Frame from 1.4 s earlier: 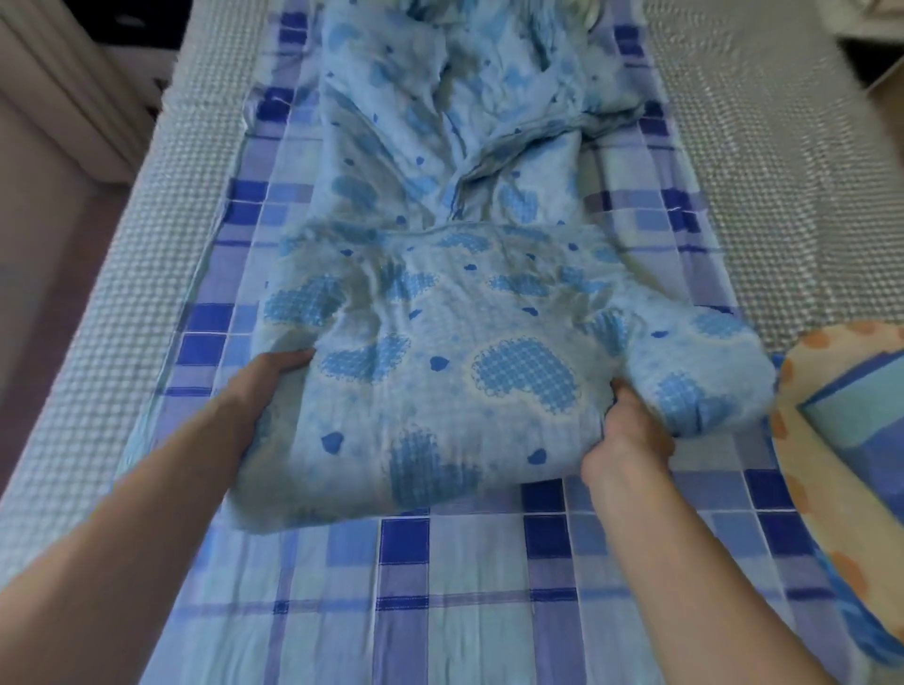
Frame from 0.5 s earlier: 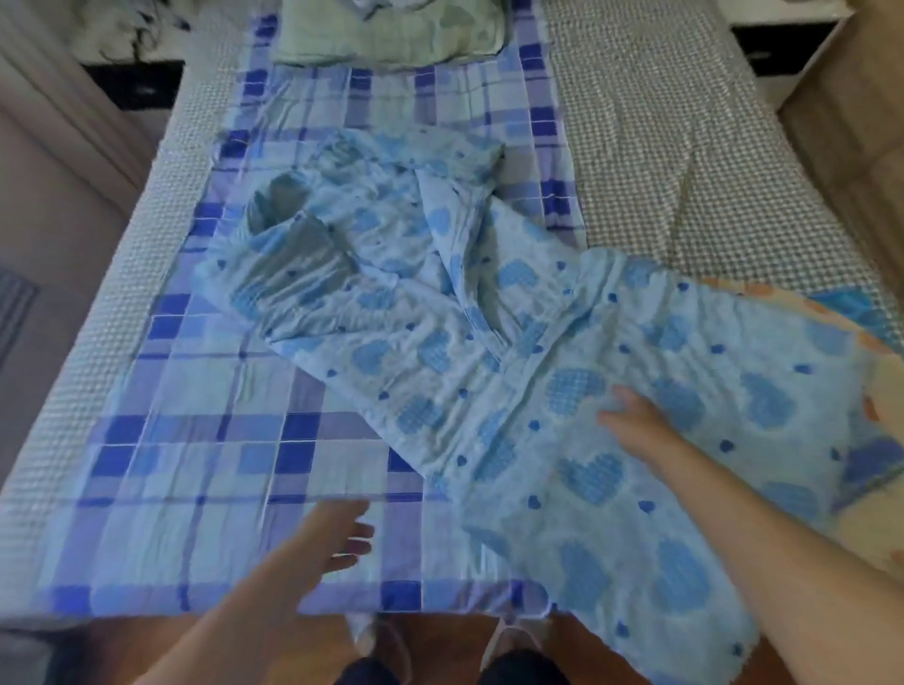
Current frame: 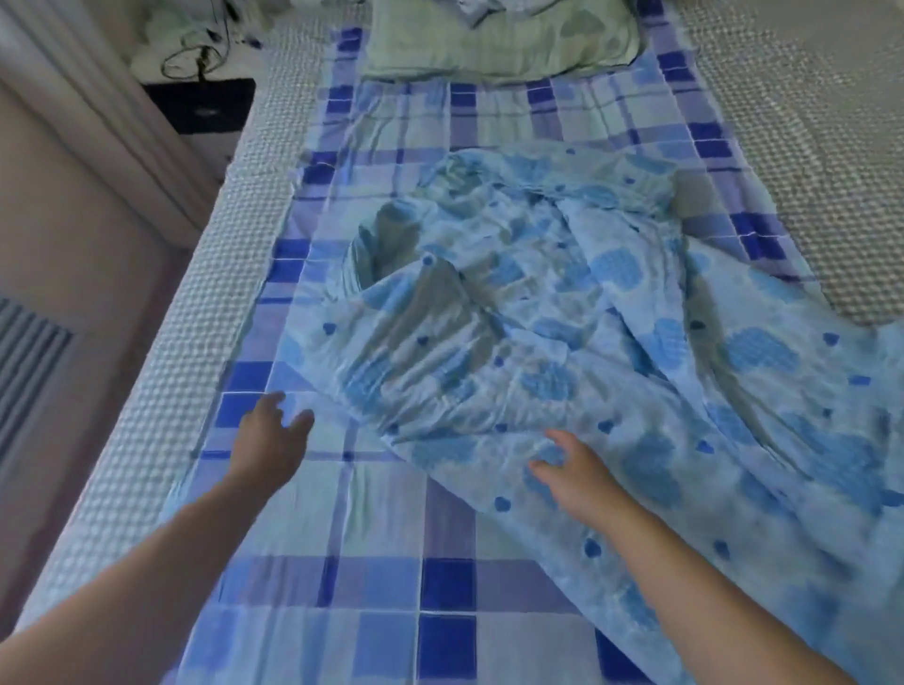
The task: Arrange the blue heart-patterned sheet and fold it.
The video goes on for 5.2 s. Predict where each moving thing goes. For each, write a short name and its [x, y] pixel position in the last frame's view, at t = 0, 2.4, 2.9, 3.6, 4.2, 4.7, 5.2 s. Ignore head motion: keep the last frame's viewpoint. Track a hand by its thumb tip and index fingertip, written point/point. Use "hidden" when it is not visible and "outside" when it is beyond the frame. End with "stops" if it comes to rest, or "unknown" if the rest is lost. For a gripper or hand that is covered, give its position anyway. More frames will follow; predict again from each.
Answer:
blue heart-patterned sheet: [650, 381] [529, 346] [354, 564] [308, 511] [258, 456] [109, 454] [189, 484]
right hand: [529, 458]/[544, 431] [663, 452]/[665, 457] outside [355, 381]/[364, 339] [333, 340]/[336, 320] [86, 282]/[83, 294] [266, 415]/[286, 399]

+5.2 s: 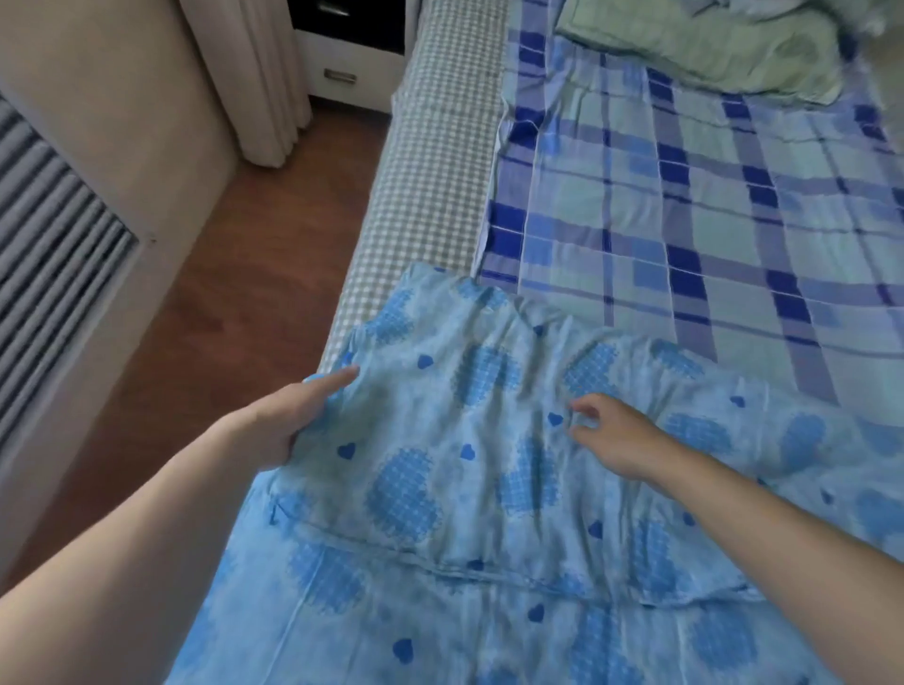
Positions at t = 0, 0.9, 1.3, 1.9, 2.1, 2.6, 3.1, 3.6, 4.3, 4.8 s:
blue heart-patterned sheet: [551, 508] [606, 558] [550, 527] [477, 503] [467, 501] [491, 489] [453, 484] [430, 496] [625, 646] outside
left hand: [365, 371]/[370, 409] [352, 393]/[341, 391] [477, 485]/[479, 456] [333, 401]/[339, 404] [374, 382]/[404, 397] [405, 392]/[375, 389] [271, 425]/[297, 450] [291, 420]/[277, 424] [425, 500]/[442, 478] outside/[900, 572]

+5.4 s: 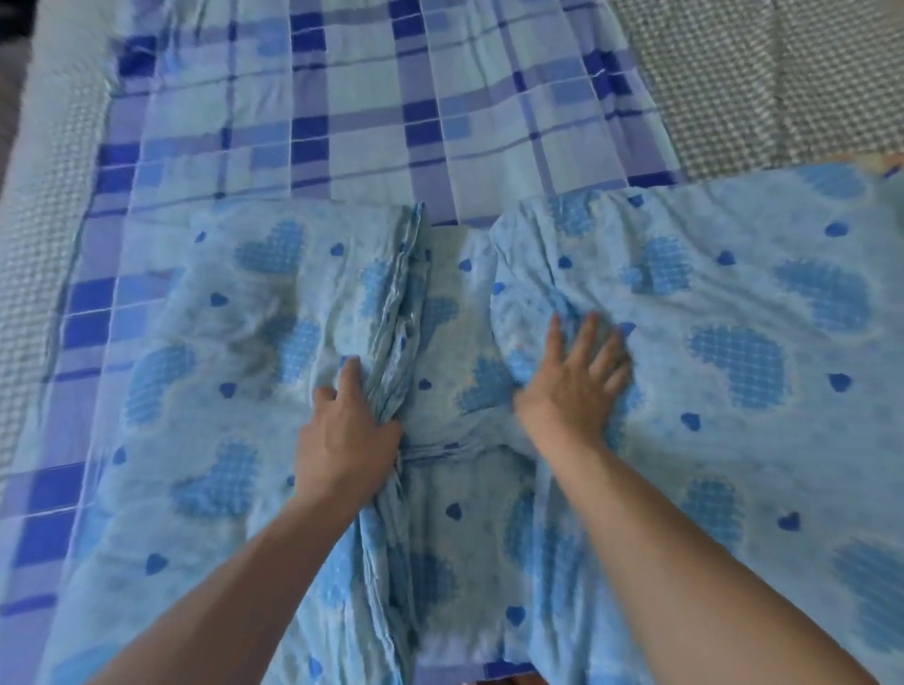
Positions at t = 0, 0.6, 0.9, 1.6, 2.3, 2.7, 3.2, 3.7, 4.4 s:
blue heart-patterned sheet: [473, 431] [505, 410] [504, 416] [533, 437] [533, 444] [510, 443] [521, 415] [507, 431] [331, 426]
left hand: [386, 420]/[351, 354] [561, 430]/[572, 420] [643, 436]/[563, 383] outside [576, 386]/[581, 397] [598, 396]/[542, 394] [820, 355]/[769, 314] [682, 472]/[625, 419] outside
right hand: [522, 385]/[562, 317] [602, 378]/[614, 339] [805, 360]/[864, 331] [786, 428]/[767, 362] outside [802, 398]/[812, 361] outside outside/[884, 377] [275, 504]/[229, 476]

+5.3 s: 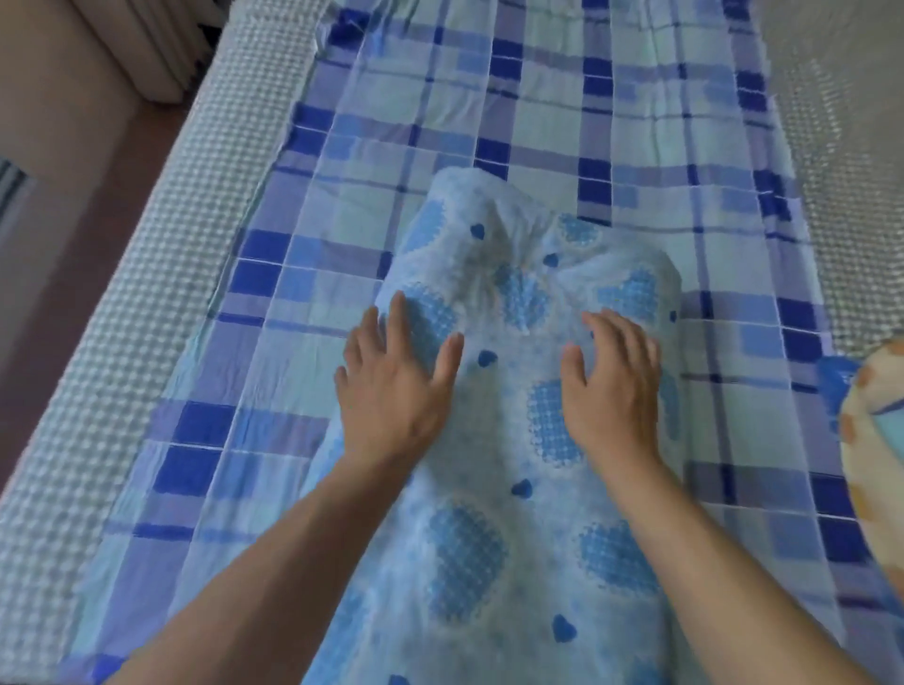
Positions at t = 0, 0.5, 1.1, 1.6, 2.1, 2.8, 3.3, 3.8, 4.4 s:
blue heart-patterned sheet: [501, 452] [490, 438] outside outside outside outside outside outside outside
left hand: [450, 340]/[389, 296] [404, 353]/[399, 367] [677, 541]/[594, 567] outside outside outside outside outside outside
right hand: [569, 345]/[589, 318] [614, 441]/[616, 452] outside outside outside outside outside outside outside

